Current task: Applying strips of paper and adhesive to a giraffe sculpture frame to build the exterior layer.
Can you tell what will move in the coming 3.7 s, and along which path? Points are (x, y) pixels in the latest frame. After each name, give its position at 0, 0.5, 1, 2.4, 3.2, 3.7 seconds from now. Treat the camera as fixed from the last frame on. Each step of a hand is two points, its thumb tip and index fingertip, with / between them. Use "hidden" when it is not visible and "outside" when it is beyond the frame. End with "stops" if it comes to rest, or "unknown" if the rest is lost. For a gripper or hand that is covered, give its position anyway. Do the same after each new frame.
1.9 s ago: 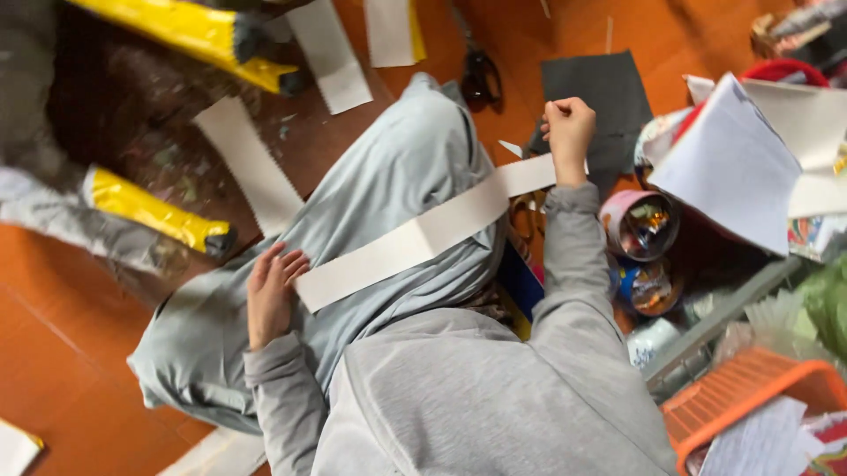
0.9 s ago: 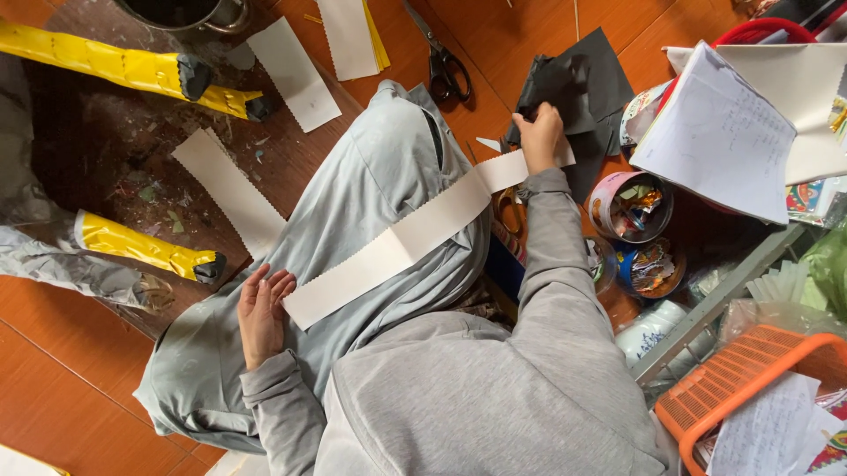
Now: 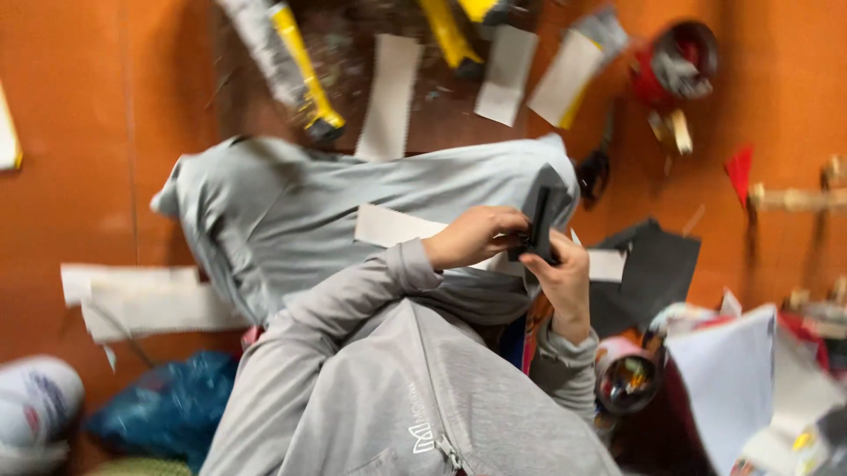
paper-covered giraffe sculpture frame: (265, 40) (265, 40) (265, 40) outside outside (271, 11)
black paper square: (543, 212) (501, 205) hidden (451, 96) stops
black paper square: (551, 205) (615, 239) (645, 219) (633, 200) stops
left hand: (519, 246)/(529, 231) (465, 199)/(475, 195) (298, 138)/(335, 138) (322, 75)/(318, 72) (300, 56)/(314, 51) (279, 61)/(308, 51)
right hand: (517, 257)/(527, 248) (648, 249)/(625, 222) (653, 241)/(654, 233) (514, 7)/outside outside outside

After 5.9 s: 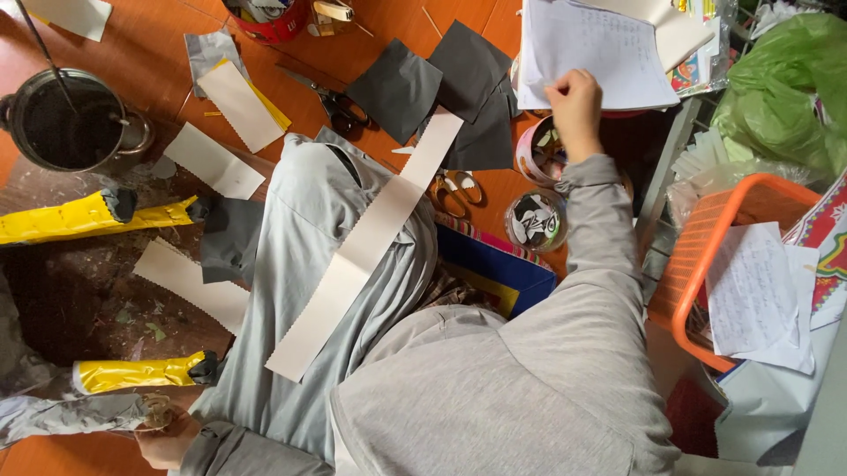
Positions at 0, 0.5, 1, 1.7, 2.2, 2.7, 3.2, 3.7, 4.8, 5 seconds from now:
white handwritten notebook: (592, 56) (583, 65) (533, 122) (170, 399) (335, 200) (610, 85) (496, 184) stops
white sheet of paper: hidden hidden hidden outside (627, 100) (642, 109) (414, 217) (254, 360) (240, 374) (231, 372)

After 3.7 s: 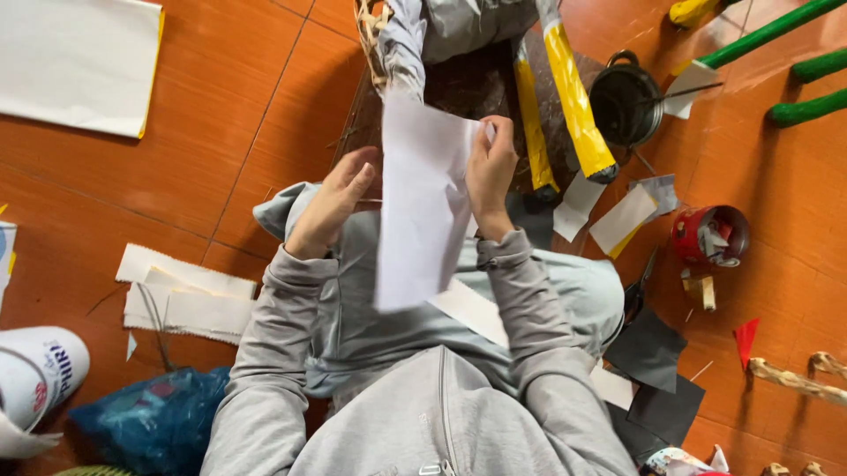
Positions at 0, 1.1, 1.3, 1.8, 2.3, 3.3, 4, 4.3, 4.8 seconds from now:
paper-covered giraffe sculpture frame: (443, 26) (443, 26) (443, 26) (412, 25) (401, 39) (401, 62) (403, 74) (403, 86) (399, 84)
white sheet of paper: (423, 198) (396, 178) (404, 173) (381, 172) (374, 168) (420, 161) (434, 176) (428, 178) (426, 170)
left hand: (371, 170)/(375, 151) (397, 91)/(379, 104) (402, 85)/(382, 100) (401, 88)/(386, 109) (403, 153)/(385, 128) (414, 158)/(421, 148) (413, 154)/(418, 141) (411, 145)/(412, 134) (417, 152)/(413, 143)
right hand: (475, 129)/(476, 126) (454, 160)/(457, 155) (406, 140)/(411, 108) (376, 146)/(427, 118) (396, 142)/(408, 125) (434, 197)/(428, 182) (419, 244)/(419, 225) (419, 280)/(419, 284) (423, 225)/(416, 234)

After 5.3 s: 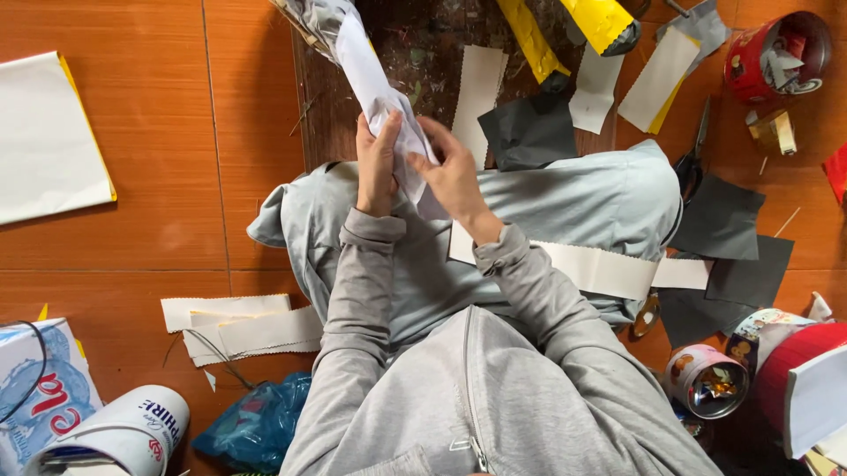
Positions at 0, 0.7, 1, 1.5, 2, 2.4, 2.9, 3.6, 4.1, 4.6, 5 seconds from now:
paper-covered giraffe sculpture frame: (341, 33) (346, 39) (352, 37) (347, 39) (349, 30) (346, 30) (344, 19) (342, 24) (351, 31) (368, 79) (368, 79)
black paper square: (529, 131) (529, 131) (529, 131) (529, 131) (529, 131) (529, 131) (529, 131) (529, 131) (529, 131) (552, 135) (514, 129)
white sheet of paper: (390, 116) (385, 115) (385, 111) (379, 100) (375, 91) (367, 83) (356, 50) (356, 67) (368, 85) (378, 98) (378, 98)
left hand: (393, 113)/(385, 101) (400, 135)/(396, 116) (401, 136)/(396, 114) (390, 123)/(390, 107) (409, 130)/(385, 96) (405, 122)/(389, 93) (379, 114)/(386, 84) (393, 110)/(403, 94) (397, 123)/(403, 122) (382, 163)/(396, 154) (466, 217)/(473, 211)
right hand: (406, 155)/(415, 120) (449, 170)/(430, 159) (413, 185)/(398, 170) (412, 153)/(418, 146) (406, 131)/(408, 115) (398, 118)/(400, 122) (351, 141)/(340, 76) (384, 159)/(374, 95) (528, 194)/(525, 176) (498, 167)/(516, 147) (510, 148)/(515, 147)

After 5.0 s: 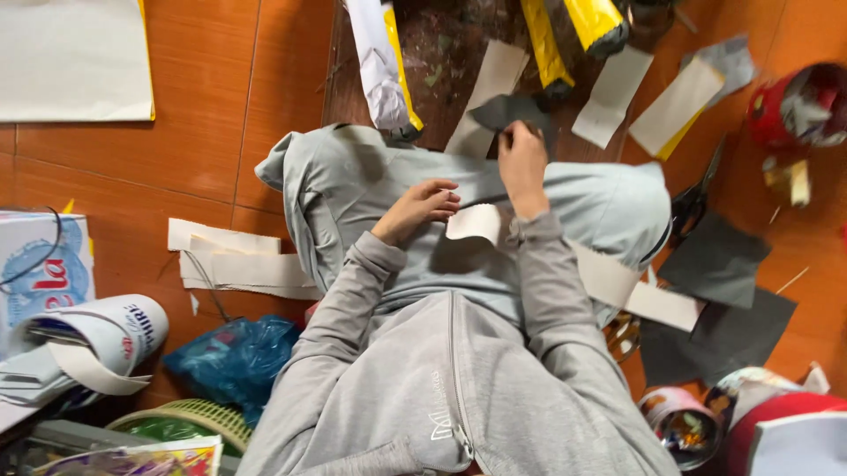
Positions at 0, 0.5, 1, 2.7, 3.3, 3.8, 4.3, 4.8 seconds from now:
paper-covered giraffe sculpture frame: (373, 40) (373, 40) (373, 40) (373, 40) (373, 40) (373, 40) (380, 13) (381, 16)
black paper square: (513, 116) (463, 152) (429, 168) (418, 134) (417, 134) (389, 105) (383, 96) (407, 93)
white sheet of paper: (383, 73) (383, 73) (383, 73) (383, 73) (383, 73) (383, 73) (387, 32) (387, 34)
left hand: (449, 194)/(459, 191) (423, 171)/(425, 142) (377, 145)/(423, 146) (372, 127)/(388, 127) (372, 126)/(389, 128) (363, 112)/(394, 98) (387, 95)/(393, 87) (394, 64)/(384, 51)
right hand: (506, 134)/(511, 134) (486, 155)/(483, 154) (435, 228)/(436, 218) (707, 334)/(639, 340) (411, 168)/(393, 135) (384, 74)/(386, 64) (390, 44)/(396, 45) (395, 48)/(402, 48)

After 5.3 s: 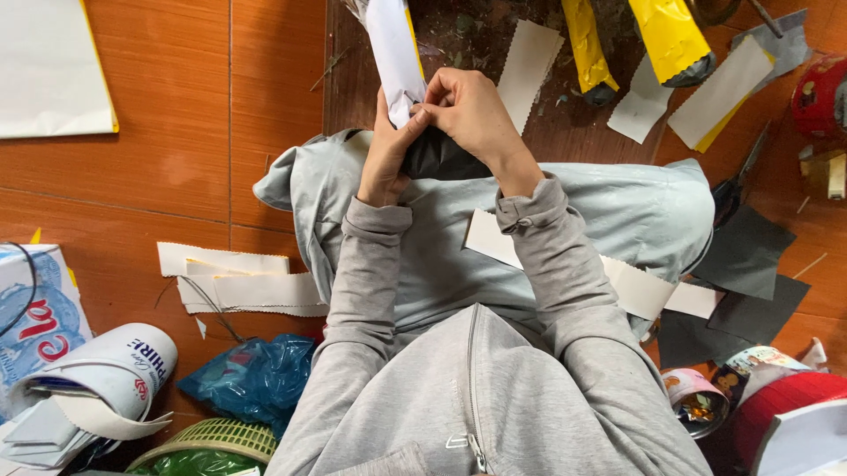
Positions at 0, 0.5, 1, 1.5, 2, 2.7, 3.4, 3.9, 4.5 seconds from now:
paper-covered giraffe sculpture frame: (392, 37) (384, 57) (403, 54) (398, 45) (392, 50) (393, 47) (416, 38) (425, 45) (426, 62)
black paper square: (437, 152) (439, 149) (446, 150) (448, 149) (433, 151) (421, 144) (418, 137) (422, 145) (403, 122)
white sheet of paper: (398, 63) (398, 71) (399, 65) (398, 64) (400, 66) (397, 61) (394, 55) (398, 59) (381, 55)
left hand: (421, 110)/(401, 73) (429, 116)/(410, 78) (430, 117)/(409, 78) (429, 118)/(413, 87) (430, 119)/(414, 90) (369, 95)/(381, 79) (406, 117)/(428, 109) (430, 132)/(434, 106) (413, 111)/(417, 105)
right hand: (417, 107)/(429, 108) (470, 168)/(479, 161) (426, 193)/(423, 176) (446, 149)/(424, 131) (440, 124)/(470, 91) (403, 110)/(403, 81) (403, 97)/(425, 56) (387, 111)/(412, 27) (533, 223)/(542, 205)

